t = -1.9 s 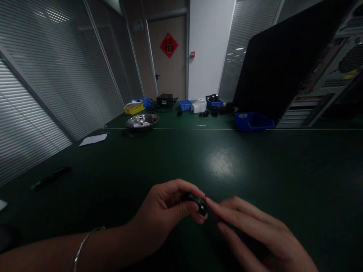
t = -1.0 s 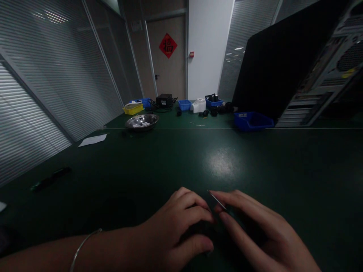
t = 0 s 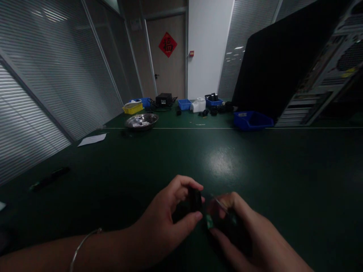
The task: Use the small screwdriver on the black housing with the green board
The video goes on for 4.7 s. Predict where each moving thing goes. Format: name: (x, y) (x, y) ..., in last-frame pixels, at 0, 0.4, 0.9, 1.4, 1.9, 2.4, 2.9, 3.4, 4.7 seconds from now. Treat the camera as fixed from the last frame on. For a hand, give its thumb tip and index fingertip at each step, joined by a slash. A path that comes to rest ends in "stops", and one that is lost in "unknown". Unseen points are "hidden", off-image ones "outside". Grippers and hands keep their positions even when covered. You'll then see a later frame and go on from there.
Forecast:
small green-handled screwdriver: (230, 215) (245, 228) (240, 230) (237, 235) (238, 235) (228, 216) (223, 219) (223, 220) (225, 216)
small black housing: (195, 199) (205, 222) (204, 222) (198, 208) (195, 202) (195, 203) (192, 202) (195, 203) (189, 185)
small green circuit board: (209, 221) (213, 225) (210, 226) (205, 217) (200, 209) (196, 202) (195, 202) (196, 200) (187, 190)
left hand: (202, 219)/(203, 192) (218, 258)/(216, 214) (221, 267)/(215, 220) (207, 207)/(212, 212) (199, 195)/(205, 203) (202, 211)/(208, 200) (203, 212)/(207, 202) (206, 208)/(208, 204) (193, 193)/(193, 172)
right hand: (222, 230)/(217, 223) (225, 232)/(229, 232) (218, 233)/(223, 235) (220, 236)/(224, 243) (220, 232)/(217, 236) (226, 217)/(214, 211) (223, 229)/(209, 227) (219, 224)/(205, 225) (224, 222)/(208, 204)

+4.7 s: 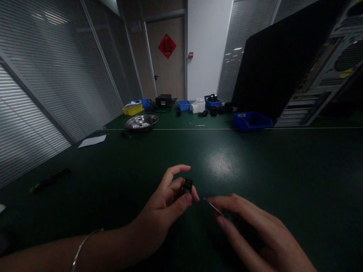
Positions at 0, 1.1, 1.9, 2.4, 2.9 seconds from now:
small black housing: (188, 186) (194, 205) (196, 206) (198, 221) (200, 236)
small green circuit board: (187, 191) (196, 203) (197, 203) hidden hidden
left hand: (193, 194)/(193, 173) (203, 210)/(208, 202) (206, 209)/(209, 205) (213, 247)/(221, 249) outside/(203, 229)
right hand: (224, 222)/(208, 205) (216, 222)/(203, 216) (218, 226)/(203, 222) (222, 221)/(210, 218) (219, 223)/(209, 223)

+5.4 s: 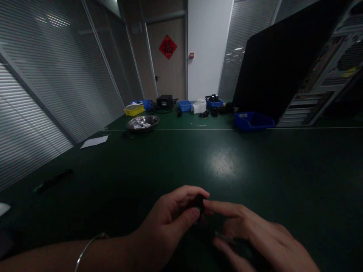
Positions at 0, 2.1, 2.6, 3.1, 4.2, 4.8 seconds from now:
small green-handled screwdriver: (234, 243) hidden (235, 239) (225, 216) (223, 218) (224, 215)
small black housing: (198, 205) (208, 214) (200, 201) (196, 195) (197, 202) (191, 199)
left hand: (206, 211)/(211, 198) (214, 225)/(220, 206) (203, 199)/(210, 198) (194, 183)/(204, 187) (208, 214)/(210, 203) (206, 215)/(197, 192)

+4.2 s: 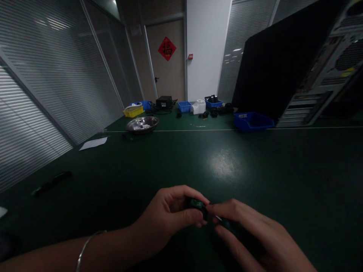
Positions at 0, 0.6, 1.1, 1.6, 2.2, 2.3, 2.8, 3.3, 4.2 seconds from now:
small green-handled screwdriver: (223, 222) (225, 219) (225, 221) (223, 226) (225, 224) (225, 224) (225, 221) (230, 210) (225, 215)
small black housing: (197, 206) (191, 203) (192, 200) (197, 202) (194, 199) (195, 199) (198, 206) (197, 215) (195, 231)
small green circuit board: (197, 204) (194, 203) (195, 201) (202, 201) (195, 196) (196, 196) (199, 203) (204, 213) (211, 230)
left hand: (209, 218)/(211, 206) (207, 219)/(197, 195) (207, 219)/(202, 195) (211, 224)/(211, 198) (208, 221)/(202, 191) (207, 218)/(203, 192) (206, 209)/(205, 203) (211, 246)/(219, 246) (202, 248)/(211, 228)
right hand: (221, 232)/(205, 220) (222, 229)/(206, 212) (223, 229)/(207, 217) (222, 234)/(200, 215) (219, 229)/(201, 213) (215, 227)/(202, 208) (227, 231)/(205, 215) (227, 219)/(214, 198) (224, 237)/(214, 226)

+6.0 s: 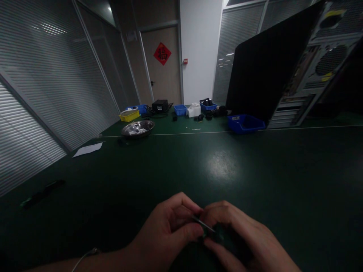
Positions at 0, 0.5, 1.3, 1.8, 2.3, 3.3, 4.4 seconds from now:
small green-handled screwdriver: (218, 234) (224, 222) (214, 221) (215, 223) (216, 226) (211, 221) (212, 224)
small black housing: (199, 225) (194, 216) (187, 207) (186, 206) (189, 209) (188, 199) (183, 207)
left hand: (209, 232)/(203, 220) (197, 211)/(199, 216) (198, 212)/(202, 207) (194, 213)/(201, 207) (200, 214)/(203, 209) (188, 205)/(191, 189) (194, 218)/(200, 207)
right hand: (214, 243)/(201, 237) (212, 231)/(204, 223) (212, 231)/(197, 215) (214, 230)/(196, 214) (216, 233)/(196, 218) (215, 233)/(197, 212) (214, 235)/(196, 217)

